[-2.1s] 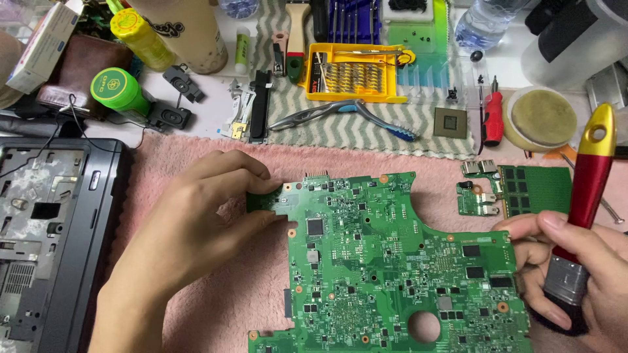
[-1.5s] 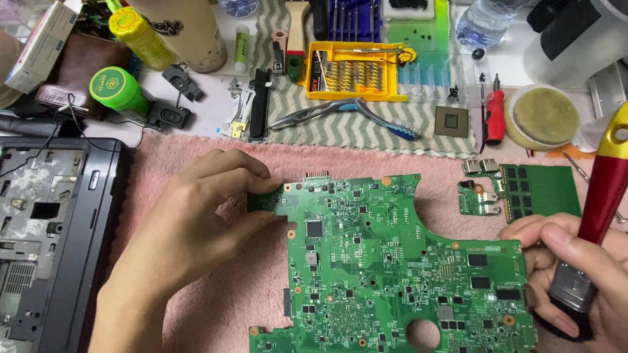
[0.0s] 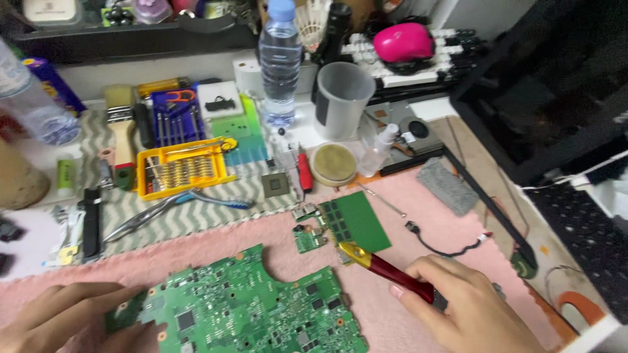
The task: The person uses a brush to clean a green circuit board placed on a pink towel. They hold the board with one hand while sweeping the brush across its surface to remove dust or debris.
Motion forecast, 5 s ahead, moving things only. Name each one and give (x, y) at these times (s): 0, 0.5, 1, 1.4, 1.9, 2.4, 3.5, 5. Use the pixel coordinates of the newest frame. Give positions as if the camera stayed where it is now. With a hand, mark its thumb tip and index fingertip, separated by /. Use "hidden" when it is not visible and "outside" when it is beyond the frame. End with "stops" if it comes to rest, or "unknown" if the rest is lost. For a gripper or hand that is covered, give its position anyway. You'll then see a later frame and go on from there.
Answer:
red and gold handled brush: (394, 276) (465, 286) (447, 284) stops
large green circuit board: (245, 314) (257, 321) stops
small clear spray bottle: (378, 151) (378, 151) (378, 151) (387, 145) (377, 189) (238, 263) (342, 240) (408, 285)
right hand: (399, 290)/(404, 288) (467, 292)/(456, 275) (442, 218)/(452, 166) (372, 159)/(384, 116) (350, 195)/(335, 151) (149, 322)/(124, 305) (295, 268)/(282, 256) (369, 299)/(356, 285)

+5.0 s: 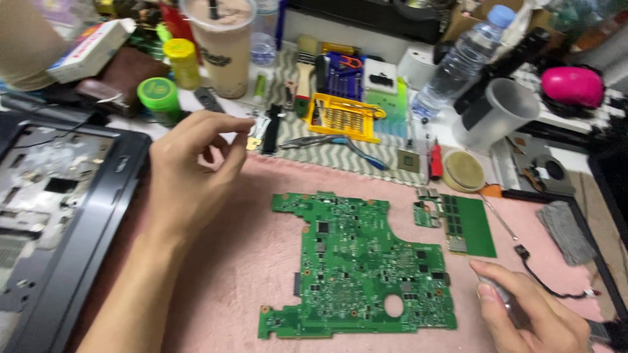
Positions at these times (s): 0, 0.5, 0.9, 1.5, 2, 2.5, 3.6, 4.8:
red and gold handled brush: (540, 315) (540, 315) (540, 315) (540, 315) (540, 315) (540, 315) (546, 326) (390, 218)
small clear spray bottle: (502, 297) (504, 339) (433, 344) (352, 328) (458, 165) (496, 140) (478, 166) (478, 166)
left hand: (241, 137)/(253, 127) (244, 139)/(257, 130) (243, 141)/(255, 133) (242, 144)/(255, 133) (275, 215)/(315, 187) (280, 220)/(310, 186) (292, 215)/(301, 174) (271, 237)/(272, 207)
right hand: (486, 282)/(478, 264) (476, 311)/(463, 301) (413, 319)/(395, 308) (327, 313)/(304, 301) (470, 154)/(472, 141) (516, 121)/(526, 112) (564, 342)/(557, 327) (350, 223)/(334, 203)

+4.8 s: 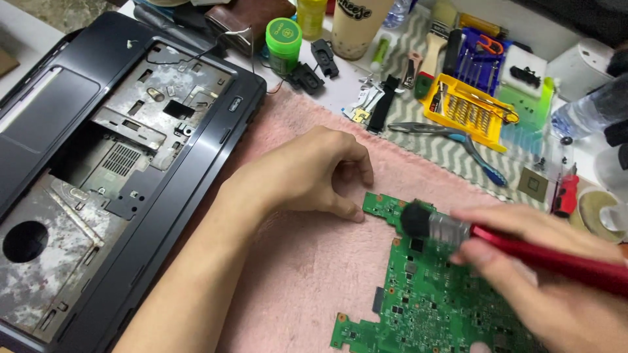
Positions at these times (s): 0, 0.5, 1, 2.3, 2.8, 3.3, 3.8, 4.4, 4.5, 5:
red and gold handled brush: (530, 255) (470, 171) (432, 174) (465, 199) (476, 187) (473, 188) (508, 221) (536, 216) (535, 197) (531, 213)
large green circuit board: (442, 299) (447, 294) (447, 302) (445, 302) (451, 305) (452, 308) (455, 304) (456, 295) stops
left hand: (358, 222)/(366, 191) (352, 220)/(372, 176) (348, 218)/(371, 177) (357, 208)/(365, 192) (369, 213)/(376, 193) (368, 211)/(378, 195) (365, 216)/(371, 198) (362, 213)/(369, 194) (361, 212)/(369, 194) (357, 210)/(366, 197)
right hand: (468, 242)/(451, 212) (399, 191)/(391, 185) (380, 193)/(373, 198) (405, 199)/(405, 209) (424, 195)/(424, 200) (433, 211)/(448, 236) (443, 210)/(439, 224) (464, 208)/(449, 215) (465, 201)/(447, 207) (465, 208)/(451, 220)

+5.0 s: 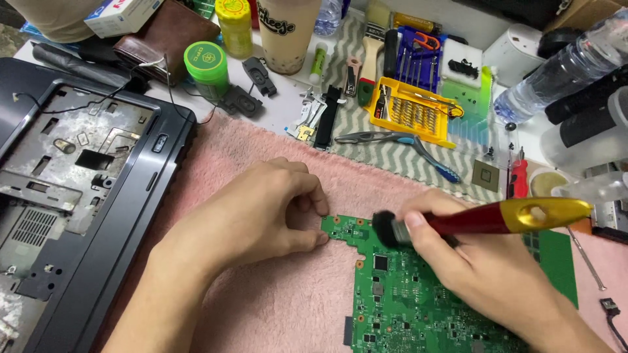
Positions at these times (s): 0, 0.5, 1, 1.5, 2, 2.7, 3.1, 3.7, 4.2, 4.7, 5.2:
red and gold handled brush: (479, 220) (486, 205) (511, 214) (552, 221) (484, 243) (490, 289) (482, 265) (495, 241) (537, 247) (507, 250) (534, 259)
large green circuit board: (424, 307) (427, 308) (428, 306) (435, 303) (444, 319) (440, 318) (440, 316) (444, 313) (441, 311) (428, 314) (427, 316)
left hand: (311, 238)/(319, 222) (314, 239)/(319, 221) (314, 240)/(319, 221) (348, 244)/(355, 221) (366, 247)/(376, 220) (368, 249)/(377, 221) (369, 249)/(377, 221) (367, 247)/(374, 223) (365, 253)/(371, 227) (349, 262)/(351, 236) (340, 267)/(342, 238)
right hand: (417, 220)/(408, 231) (414, 216)/(404, 228) (445, 213)/(424, 205) (471, 219)/(467, 209) (426, 258)/(422, 255) (429, 267)/(425, 268) (432, 259)/(436, 260) (444, 260)/(441, 259) (451, 255)/(454, 255) (449, 278)/(451, 282) (453, 266)/(448, 268)

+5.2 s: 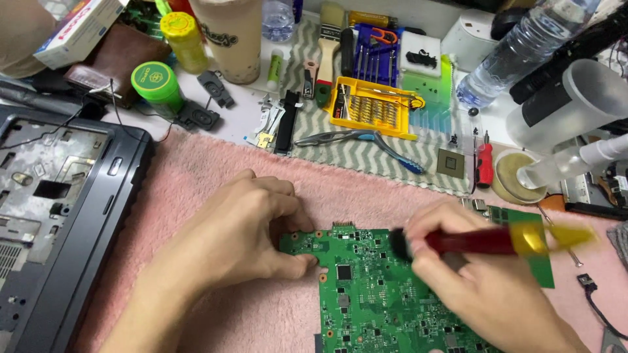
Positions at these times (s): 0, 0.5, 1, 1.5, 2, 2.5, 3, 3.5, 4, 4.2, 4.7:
red and gold handled brush: (491, 241) (502, 238) (526, 272) (519, 278) (424, 298) (419, 326) (445, 315) (431, 336) (453, 326) (462, 275) (443, 249)
large green circuit board: (391, 309) (389, 311) (384, 312) (383, 315) (360, 316) (362, 314) (363, 312) (367, 325) (374, 322) (386, 327) (386, 323)
right hand: (416, 256)/(411, 258) (429, 253)/(428, 251) (445, 283)/(437, 284) (442, 278)/(435, 267) (338, 289)/(334, 277) (351, 307)/(345, 303) (365, 310)/(365, 302) (357, 305)/(355, 300) (380, 307)/(375, 304) (378, 253)/(373, 234) (377, 260)/(360, 244)

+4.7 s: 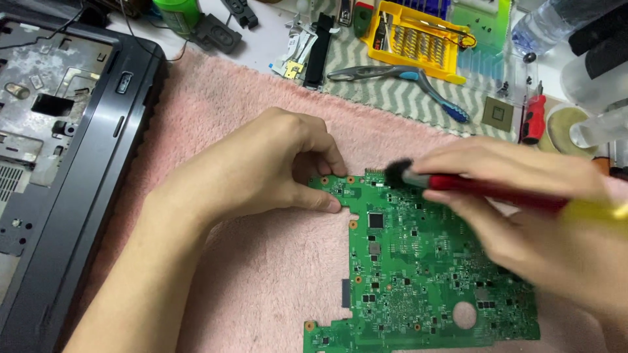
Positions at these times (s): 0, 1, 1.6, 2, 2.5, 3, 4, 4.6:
red and gold handled brush: (510, 194) (554, 219) (524, 237) (511, 272) (531, 217) (526, 229) (569, 220) (561, 308)
large green circuit board: (424, 272) (433, 272) stops
right hand: (426, 205)/(406, 187) (451, 210)/(430, 183) (460, 257)/(422, 238) (451, 279)/(420, 270) (460, 221)/(432, 206) (472, 244)/(441, 230) (487, 220)/(460, 197) (477, 293)/(454, 264)

